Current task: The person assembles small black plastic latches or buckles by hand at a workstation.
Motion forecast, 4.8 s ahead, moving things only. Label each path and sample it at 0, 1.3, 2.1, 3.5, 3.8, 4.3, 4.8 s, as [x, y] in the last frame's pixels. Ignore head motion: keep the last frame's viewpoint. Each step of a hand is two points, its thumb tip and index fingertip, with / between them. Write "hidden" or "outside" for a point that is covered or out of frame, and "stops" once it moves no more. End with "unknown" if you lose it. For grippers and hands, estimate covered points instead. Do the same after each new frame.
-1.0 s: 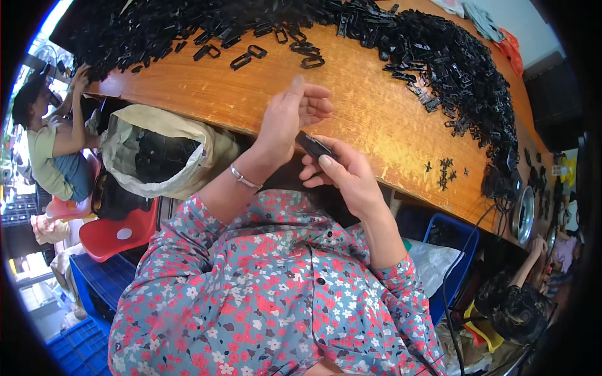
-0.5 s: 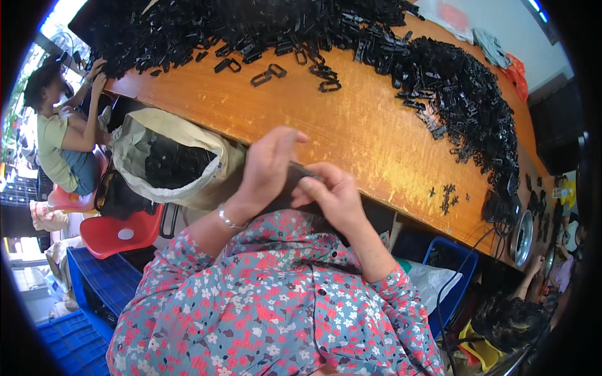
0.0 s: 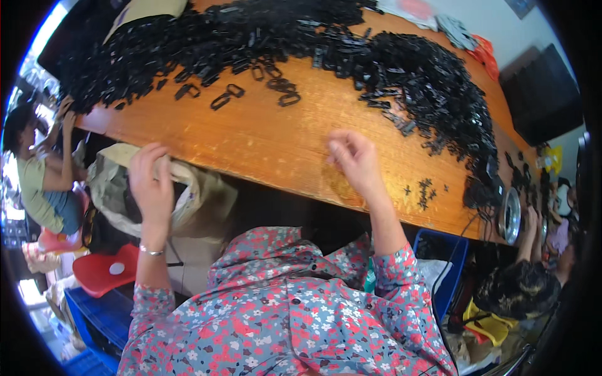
black plastic slotted latch frame: [290, 99] [322, 138] [324, 141] [332, 152] [357, 162] [361, 169] [366, 162]
small black plastic latch insert: hidden [354, 138] [352, 153] hidden hidden hidden hidden
black plastic latch lever: hidden [354, 102] [354, 102] [354, 102] [354, 102] [359, 105] [353, 136]
left hand: [164, 160]/[163, 152] [315, 146]/[325, 120] [316, 147]/[325, 118] [327, 149]/[329, 140] [355, 151]/[358, 147] [354, 108]/[358, 98] [353, 138]/[353, 129]
right hand: [332, 146]/[330, 140] [360, 140]/[365, 146] [360, 151]/[361, 146] [335, 155]/[344, 150] [371, 155]/[356, 156] [374, 168]/[356, 164] [373, 166]/[364, 156]

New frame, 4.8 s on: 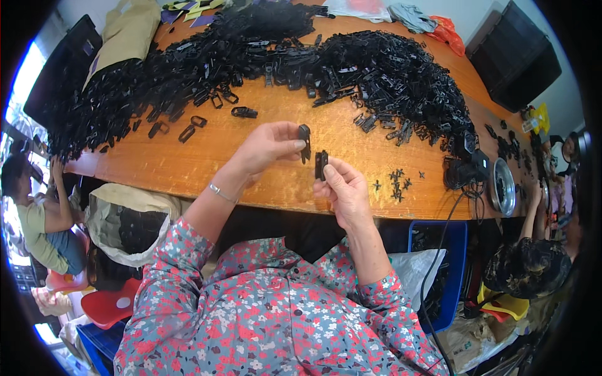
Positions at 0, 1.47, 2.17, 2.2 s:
black plastic slotted latch frame: [322, 165] hidden [269, 211] [270, 213]
left hand: [304, 145]/[304, 137] [282, 151]/[312, 173] [255, 170]/[264, 176] [256, 174]/[263, 178]
right hand: [327, 167]/[319, 160] [279, 196]/[276, 198] [268, 214]/[268, 218] [268, 216]/[268, 221]

